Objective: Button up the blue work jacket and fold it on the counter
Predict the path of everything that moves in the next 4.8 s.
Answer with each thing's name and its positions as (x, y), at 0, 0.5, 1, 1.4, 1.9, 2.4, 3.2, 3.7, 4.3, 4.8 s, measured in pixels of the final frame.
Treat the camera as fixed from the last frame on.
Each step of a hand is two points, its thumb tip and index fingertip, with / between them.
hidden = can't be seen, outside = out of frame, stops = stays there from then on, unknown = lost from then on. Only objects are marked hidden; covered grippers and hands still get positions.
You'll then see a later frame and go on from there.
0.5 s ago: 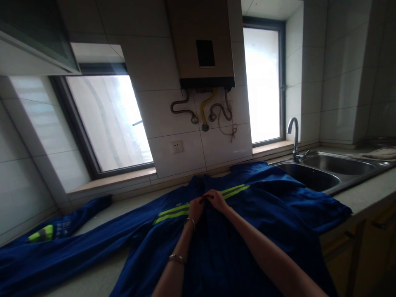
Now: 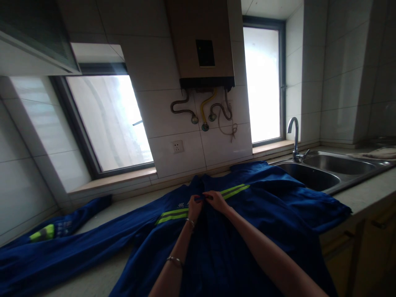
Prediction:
left hand: (202, 202)/(200, 196) (203, 202)/(201, 196) (203, 201)/(201, 196) (203, 201)/(203, 195) (202, 201)/(204, 198) (203, 201)/(206, 198) (205, 200)/(207, 200) (207, 200)/(208, 200) (202, 201)/(206, 200) (201, 203)/(199, 197)
right hand: (208, 199)/(202, 194) (209, 200)/(201, 193) (210, 199)/(205, 195) (209, 199)/(206, 195) (210, 199)/(209, 192) (210, 198)/(211, 192) (210, 198)/(213, 193) (210, 198)/(213, 192) (212, 199)/(208, 195) (210, 198)/(207, 196)

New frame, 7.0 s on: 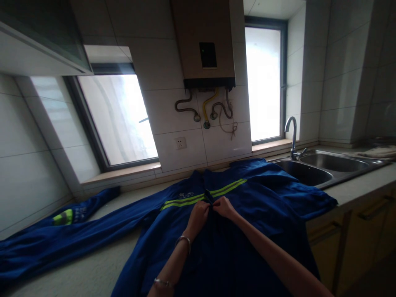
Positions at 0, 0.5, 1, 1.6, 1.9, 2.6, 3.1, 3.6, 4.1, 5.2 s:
left hand: (208, 208)/(212, 208) (207, 206)/(212, 207) (206, 207)/(205, 205) (206, 209)/(205, 205) (210, 209)/(204, 205) (210, 208)/(204, 201) (211, 207)/(204, 203) (209, 208)/(203, 203) (209, 209)/(205, 202) (210, 212)/(209, 204)

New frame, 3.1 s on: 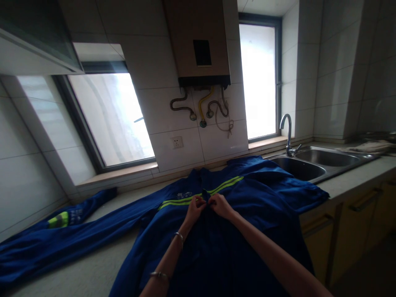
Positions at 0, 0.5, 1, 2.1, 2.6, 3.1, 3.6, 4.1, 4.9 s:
blue work jacket with neon stripes: (210, 222) (210, 222) (210, 222) (210, 222) (212, 226) (214, 230) stops
left hand: (208, 205)/(201, 200) (205, 205)/(200, 200) (206, 206)/(202, 200) (207, 209)/(206, 202) (206, 215)/(205, 206) (204, 220)/(207, 220) (210, 237)/(214, 241) (210, 233)/(215, 230) (210, 232)/(207, 226)
right hand: (213, 207)/(208, 204) (212, 206)/(208, 206) (211, 205)/(209, 207) (211, 205)/(209, 201) (211, 213)/(211, 210) (218, 240)/(217, 240) (222, 232)/(218, 231) (218, 236)/(213, 233) (218, 231)/(212, 229)

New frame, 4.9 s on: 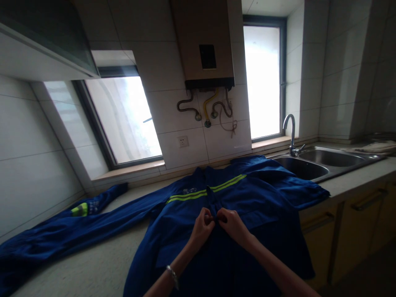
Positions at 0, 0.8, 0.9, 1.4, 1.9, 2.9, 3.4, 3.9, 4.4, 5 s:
left hand: (215, 222)/(212, 217) (214, 222)/(210, 216) (215, 221)/(210, 213) (215, 220)/(210, 215) (214, 221)/(210, 217) (216, 222)/(214, 214) (217, 225)/(215, 214) (204, 202)/(202, 212) (213, 230)/(210, 237) (204, 204)/(204, 196)
right hand: (222, 222)/(217, 219) (222, 222)/(218, 217) (222, 222)/(219, 217) (225, 222)/(221, 217) (224, 223)/(220, 218) (220, 220)/(221, 211) (220, 219)/(220, 210) (226, 268)/(228, 261) (235, 270)/(234, 272) (210, 196)/(212, 189)

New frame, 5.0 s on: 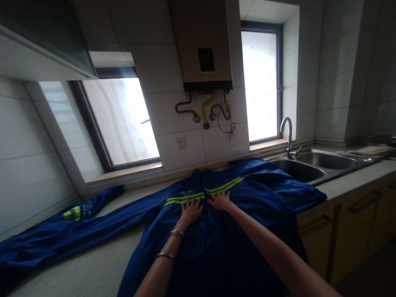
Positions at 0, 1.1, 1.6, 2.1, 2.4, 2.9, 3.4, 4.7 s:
left hand: (202, 208)/(202, 199) (195, 210)/(199, 208) (196, 243)/(203, 235) (222, 259)/(225, 243) (222, 251)/(225, 250) (218, 246)/(223, 250) (219, 245)/(221, 255) (218, 242)/(220, 242)
right hand: (207, 199)/(210, 192) (208, 204)/(210, 204) (234, 266)/(224, 252) (239, 248)/(231, 241) (240, 248)/(229, 244) (233, 245)/(221, 243) (225, 248)/(217, 243) (228, 245)/(222, 246)

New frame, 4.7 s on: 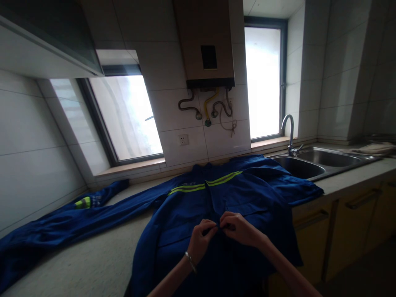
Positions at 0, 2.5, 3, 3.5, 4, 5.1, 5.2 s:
right hand: (226, 231)/(220, 231) (255, 256)/(248, 246) (252, 244)/(246, 241) (230, 234)/(227, 236) (229, 235)/(223, 237) (228, 235)/(227, 238) (229, 235)/(228, 238)

